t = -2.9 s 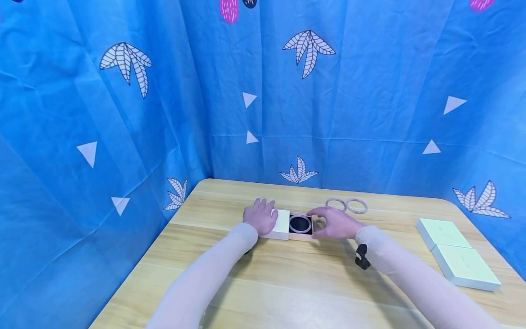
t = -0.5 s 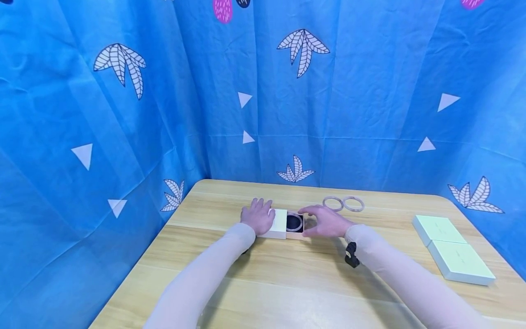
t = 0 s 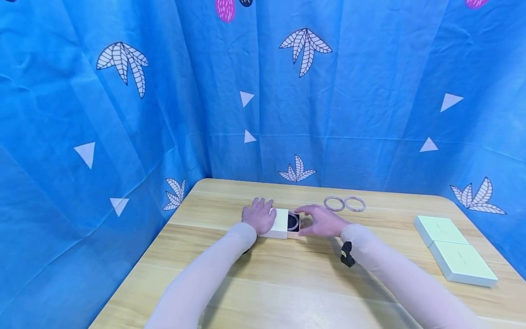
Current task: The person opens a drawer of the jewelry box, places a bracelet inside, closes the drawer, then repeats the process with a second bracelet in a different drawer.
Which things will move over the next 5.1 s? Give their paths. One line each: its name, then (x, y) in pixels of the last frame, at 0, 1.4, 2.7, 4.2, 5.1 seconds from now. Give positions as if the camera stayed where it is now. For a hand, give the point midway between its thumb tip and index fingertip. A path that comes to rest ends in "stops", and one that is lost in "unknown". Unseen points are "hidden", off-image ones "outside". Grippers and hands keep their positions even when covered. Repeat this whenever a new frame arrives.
right hand: (293, 223) (287, 223) (284, 221) stops

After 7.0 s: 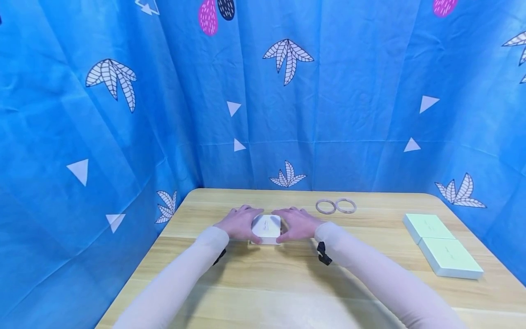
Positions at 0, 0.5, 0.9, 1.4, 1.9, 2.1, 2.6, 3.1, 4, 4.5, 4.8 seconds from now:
white jewelry box with sliding drawer: (265, 229) (264, 228) (260, 225) (256, 225) stops
left hand: (260, 226) (257, 224) (252, 221) (248, 220) (245, 221) (244, 221) (246, 221) (248, 210) stops
right hand: (270, 227) (268, 227) (263, 223) (259, 223) stops

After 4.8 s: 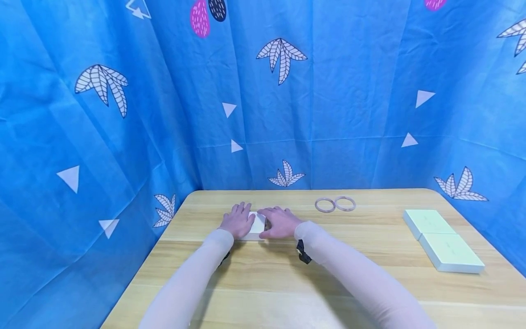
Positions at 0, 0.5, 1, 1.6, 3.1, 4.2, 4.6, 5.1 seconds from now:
right hand: (254, 224) (257, 224) (272, 224) (298, 224) (366, 228) (402, 233) (408, 233) (411, 231)

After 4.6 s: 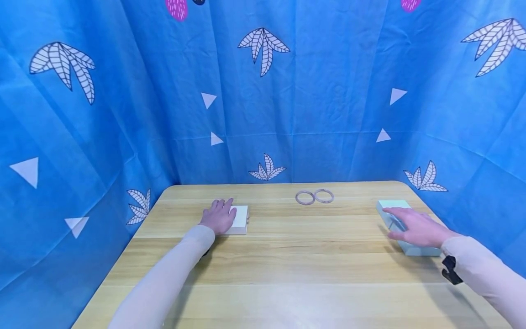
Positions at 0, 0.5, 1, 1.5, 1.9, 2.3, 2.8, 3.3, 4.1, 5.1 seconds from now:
right hand: (382, 222) (384, 221) (383, 222) (384, 221) (391, 223) (394, 228) (399, 235) (402, 237) stops

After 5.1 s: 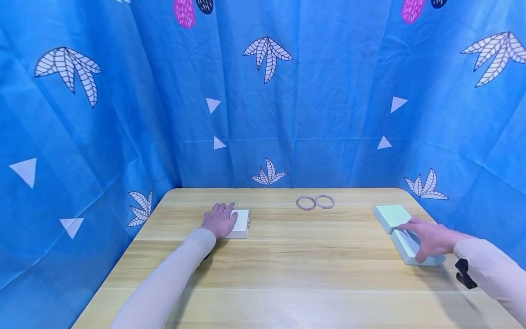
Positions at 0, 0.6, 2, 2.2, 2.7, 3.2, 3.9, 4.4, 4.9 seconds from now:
pale green jewelry box: (417, 246) (416, 248) (414, 244) (411, 241) (401, 235) (387, 229) (368, 223) (353, 221) (343, 221)
right hand: (405, 247) (402, 246) (400, 241) (397, 241) (386, 234) (372, 229) (353, 223) (339, 220) (330, 220)

